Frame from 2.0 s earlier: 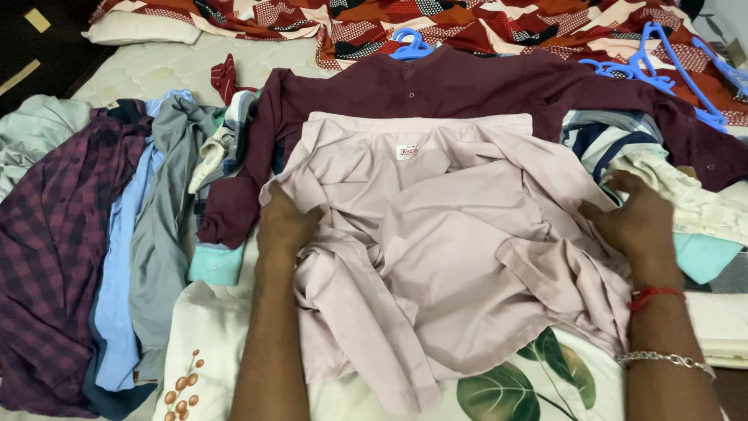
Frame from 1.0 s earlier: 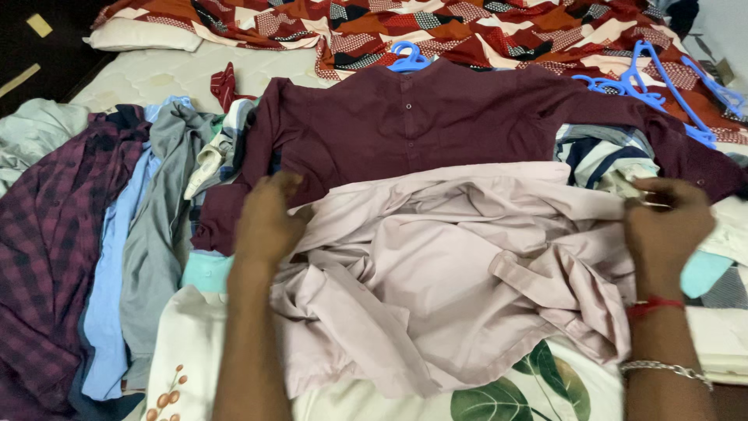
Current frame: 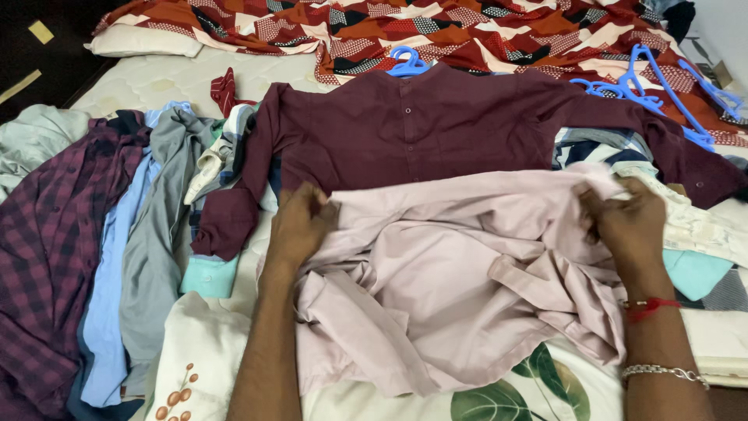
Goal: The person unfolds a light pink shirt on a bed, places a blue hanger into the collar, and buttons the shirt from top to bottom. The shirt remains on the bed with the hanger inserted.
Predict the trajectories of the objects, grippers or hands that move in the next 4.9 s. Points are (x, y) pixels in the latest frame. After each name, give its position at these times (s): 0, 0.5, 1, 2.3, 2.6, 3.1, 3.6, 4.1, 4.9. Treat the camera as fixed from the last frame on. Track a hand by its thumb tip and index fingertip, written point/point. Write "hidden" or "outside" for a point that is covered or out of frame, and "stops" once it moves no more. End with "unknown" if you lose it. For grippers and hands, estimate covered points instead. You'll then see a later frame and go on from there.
light pink shirt: (453, 275) (452, 274) (452, 278) (443, 231) (435, 235) (434, 231) (439, 236) (438, 226) (429, 181)
left hand: (335, 207)/(320, 203) (345, 206)/(334, 187) (340, 241)/(329, 195) (306, 91)/(293, 70) (326, 160)/(304, 131) (323, 174)/(314, 168) (348, 182)/(319, 158) (279, 95)/(268, 104) (372, 254)/(365, 204)
right hand: (580, 191)/(594, 194) (576, 207)/(589, 207) (596, 192)/(621, 201) (545, 87)/(568, 65) (524, 146)/(551, 109) (547, 170)/(553, 179) (534, 173)/(573, 147) (588, 86)/(587, 98) (510, 230)/(516, 193)

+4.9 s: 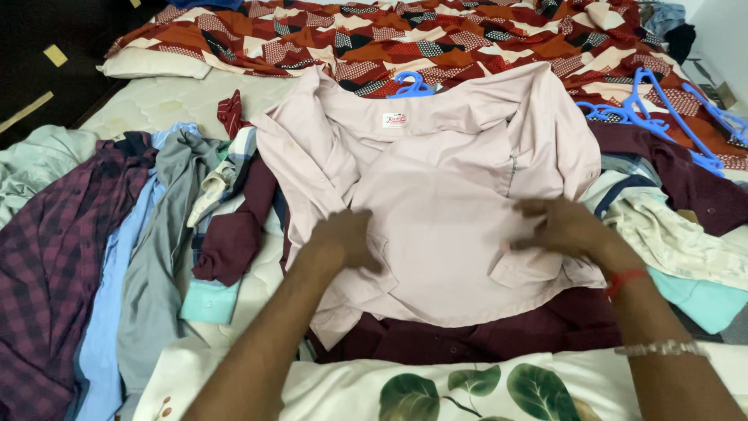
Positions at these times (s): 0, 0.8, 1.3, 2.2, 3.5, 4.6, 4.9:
light pink shirt: (432, 199) (434, 201) (441, 202) (432, 201) (442, 209) (441, 222) (437, 220)
left hand: (375, 274)/(367, 222) (262, 245)/(251, 228) (370, 308)/(372, 277) (427, 325)/(416, 306) (301, 271)/(318, 264) (318, 262)/(288, 241) (324, 273)/(299, 257)
right hand: (517, 249)/(522, 210) (679, 233)/(703, 233) (543, 307)/(540, 274) (667, 213)/(666, 220) (667, 242)/(665, 233) (606, 256)/(631, 230) (573, 262)/(588, 243)

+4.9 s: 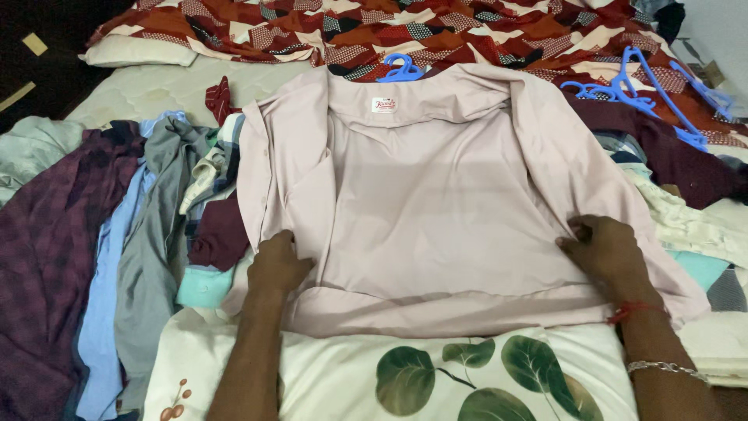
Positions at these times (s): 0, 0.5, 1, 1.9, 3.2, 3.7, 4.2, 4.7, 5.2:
light pink shirt: (427, 205) (427, 211) (432, 214) (432, 228) (449, 261) (450, 263) (451, 261) (452, 268) (457, 271)
left hand: (315, 260)/(290, 246) (253, 321)/(240, 301) (292, 247)/(281, 224) (288, 248)/(270, 225) (287, 287)/(278, 272) (337, 244)/(340, 207) (329, 217)/(320, 206) (326, 263)/(329, 252) (341, 293)/(328, 269)
right hand: (559, 243)/(574, 224) (632, 263)/(648, 265) (574, 233)/(587, 219) (560, 237)/(588, 210) (554, 221)/(560, 214) (519, 223)/(520, 181) (543, 216)/(536, 194) (486, 215)/(484, 191) (425, 256)/(422, 242)

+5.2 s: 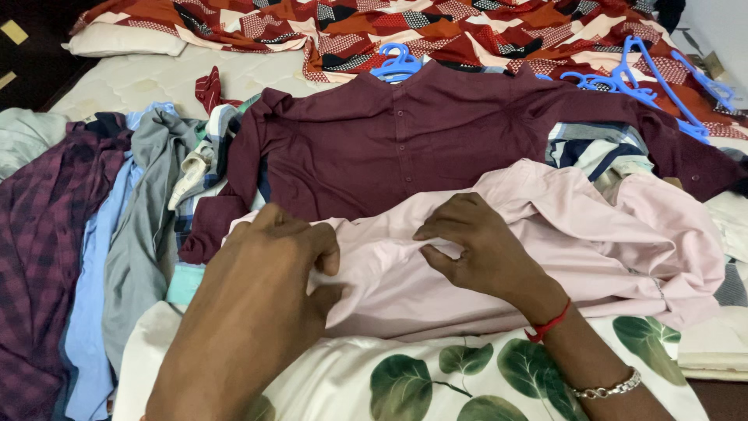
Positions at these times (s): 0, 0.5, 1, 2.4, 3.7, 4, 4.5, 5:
light pink shirt: (456, 269) (445, 272) (447, 276) (451, 267) (446, 253) (451, 259) stops
left hand: (337, 292)/(323, 267) (399, 273)/(377, 222) (374, 248)/(399, 226) (344, 291)/(363, 252) (310, 197)/(305, 188) (317, 233)/(296, 220) (301, 204)/(287, 204) (307, 243)/(304, 227)
right hand: (423, 253)/(420, 239) (435, 245)/(445, 238) (413, 261)/(427, 231) (475, 209)/(475, 196) (556, 189)/(546, 171) (584, 182)/(594, 175) (506, 259)/(518, 215) (598, 196)/(600, 188)

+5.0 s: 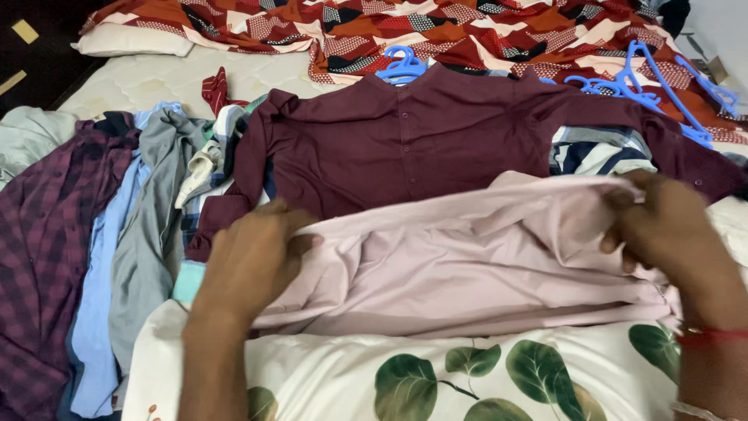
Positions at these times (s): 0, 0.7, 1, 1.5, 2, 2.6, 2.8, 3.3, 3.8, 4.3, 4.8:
light pink shirt: (456, 260) (463, 231) (445, 197) (424, 231) stops
blue plastic hanger: (656, 89) (656, 89) (656, 89) (656, 89) (656, 89) (674, 75) (692, 76) (660, 83) (651, 66) (632, 6) (480, 158)
left hand: (313, 241)/(311, 225) (295, 160)/(295, 160) (323, 108)/(297, 93) (335, 207)/(327, 191) (290, 208)/(283, 201) (327, 276)/(305, 240) (327, 274)/(306, 241) (325, 267)/(306, 241) (341, 251)/(329, 223) (344, 228)/(330, 199) (282, 223)/(270, 199)
right hand: (606, 197)/(607, 190) (623, 134)/(649, 146) (542, 109)/(579, 65) (628, 129)/(644, 118) (734, 123)/(736, 127) (659, 172)/(710, 118) (657, 184)/(685, 159) (630, 162)/(650, 150) (676, 136)/(680, 124) (636, 116)/(646, 118) (544, 198)/(550, 195)

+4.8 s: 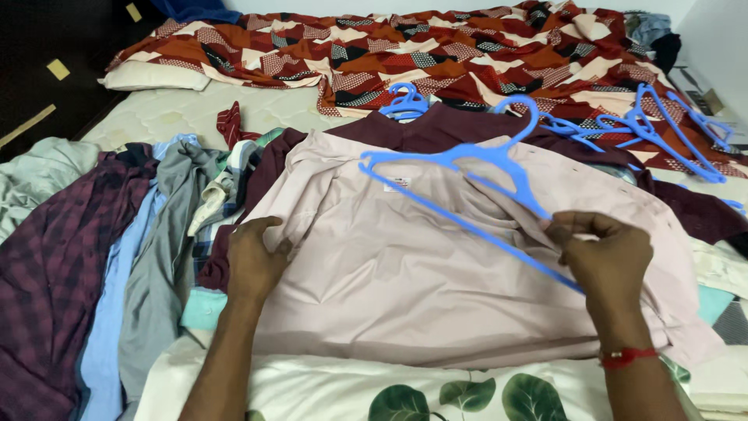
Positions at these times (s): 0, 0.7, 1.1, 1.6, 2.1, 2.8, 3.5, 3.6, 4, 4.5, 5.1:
light pink shirt: (450, 251) (458, 246) (471, 247) (475, 250) (474, 250) (469, 246) (470, 265) (469, 265) (472, 266) (477, 254) (476, 260)
blue plastic hanger: (479, 199) (428, 218) (420, 218) (446, 195) (466, 189) (479, 180) (489, 206) (517, 195) (498, 196) (462, 182) (488, 177)
left hand: (289, 244)/(278, 221) (282, 197)/(276, 181) (383, 242)/(388, 223) (386, 303)/(374, 271) (381, 243)/(355, 223) (351, 187)/(339, 174) (296, 182)/(305, 180) (289, 180)/(297, 178) (314, 172)/(315, 164) (440, 241)/(450, 212) (350, 181)/(335, 168)
right hand: (551, 225)/(557, 222) (497, 249)/(503, 243) (475, 245)/(477, 237) (502, 222)/(511, 212) (516, 220)/(521, 210) (523, 220)/(524, 212) (586, 219)/(593, 208) (631, 220)/(635, 206) (601, 216)/(610, 208) (490, 215)/(493, 211) (527, 214)/(529, 207)

